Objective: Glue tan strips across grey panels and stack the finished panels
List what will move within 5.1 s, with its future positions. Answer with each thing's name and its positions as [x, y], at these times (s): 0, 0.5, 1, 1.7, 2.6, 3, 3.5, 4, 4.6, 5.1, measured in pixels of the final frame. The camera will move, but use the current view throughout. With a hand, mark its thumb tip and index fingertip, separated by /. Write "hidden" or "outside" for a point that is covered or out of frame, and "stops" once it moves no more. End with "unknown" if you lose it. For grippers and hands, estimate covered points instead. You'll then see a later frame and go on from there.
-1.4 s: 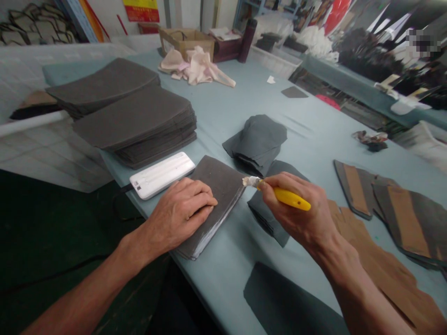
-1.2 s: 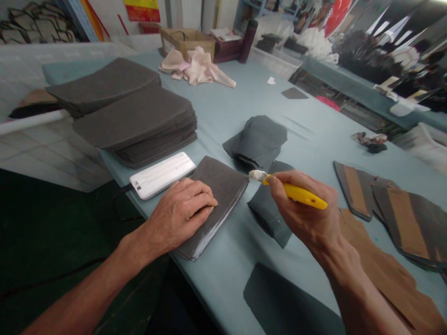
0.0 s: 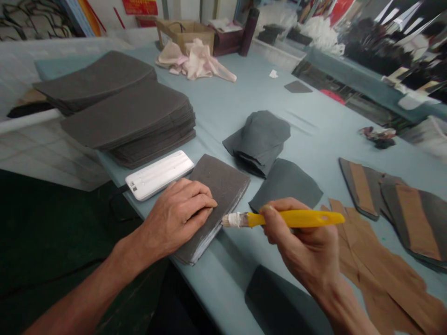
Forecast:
yellow-handled glue brush: [283, 219] [291, 210] [306, 180] [293, 160] [297, 195] [287, 197] [294, 208] [277, 256] [270, 314] [297, 264]
right hand: [264, 205]/[263, 216] [271, 192]/[269, 207] [283, 165]/[281, 180] [271, 146]/[279, 164] [275, 175]/[280, 194] [266, 185]/[267, 186] [269, 193]/[267, 199] [251, 239]/[246, 242] [242, 276]/[234, 280] [315, 253]/[286, 250]

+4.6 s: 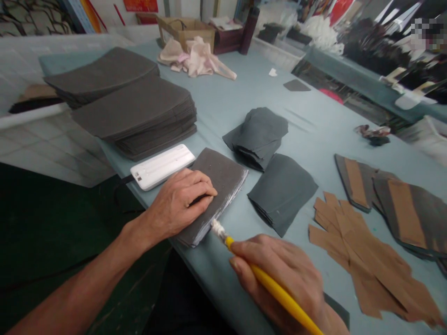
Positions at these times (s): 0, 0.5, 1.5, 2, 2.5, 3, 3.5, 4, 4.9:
yellow-handled glue brush: [264, 278] [289, 241] [276, 224] [219, 222] [206, 216] [208, 204] [214, 182] [216, 163] [227, 153]
left hand: [212, 195]/[216, 198] [214, 199]/[217, 200] [231, 234]/[227, 205] [235, 227]/[234, 203] unknown
right hand: [241, 250]/[233, 253] [305, 228]/[281, 232] [288, 209]/[263, 214] [205, 206]/[210, 220] [193, 205]/[193, 216] [194, 196]/[195, 204] [203, 177]/[205, 185] [205, 160]/[208, 170] [216, 140]/[220, 151]

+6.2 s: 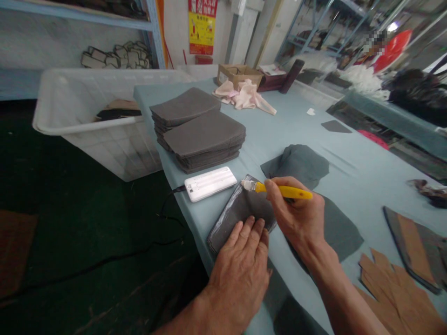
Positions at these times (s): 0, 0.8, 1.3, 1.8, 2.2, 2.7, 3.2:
yellow-handled glue brush: [277, 190] [259, 288] [244, 284] [410, 329] outside outside outside
left hand: [275, 262]/[266, 229] [271, 263]/[270, 234] [268, 261]/[270, 232] [271, 268]/[267, 230] [269, 240]/[267, 219] [265, 242]/[255, 241] [226, 266]/[250, 245]
right hand: [268, 180]/[266, 188] [239, 265]/[233, 277] [233, 267]/[230, 282] [403, 295]/[367, 293] outside outside outside/[380, 329]

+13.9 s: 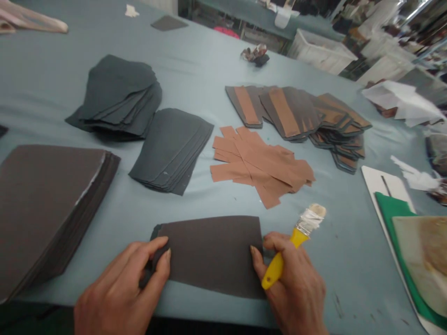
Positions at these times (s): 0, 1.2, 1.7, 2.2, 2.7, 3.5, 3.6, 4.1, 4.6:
yellow-handled glue brush: [293, 246] [253, 253] [255, 251] [254, 249] [246, 242] [268, 252] [268, 251] [266, 238] [273, 243]
grey tapered panel: [213, 254] [211, 269] [213, 264] [207, 263] [206, 262] [215, 258] [214, 258] [217, 257] [218, 261]
left hand: [161, 253]/[164, 242] [198, 264]/[208, 241] [223, 276]/[212, 233] [204, 267]/[194, 231] [202, 267]/[194, 231] [205, 267]/[194, 230] [206, 267]/[194, 230] [205, 270]/[196, 230] [250, 272]/[238, 231]
right hand: [261, 246]/[264, 247] [252, 271]/[237, 261] [254, 267]/[239, 261] [244, 258]/[234, 261] [223, 255]/[224, 246] [234, 286]/[245, 258] [236, 283]/[246, 255] [238, 278]/[248, 245] [240, 283]/[249, 245]

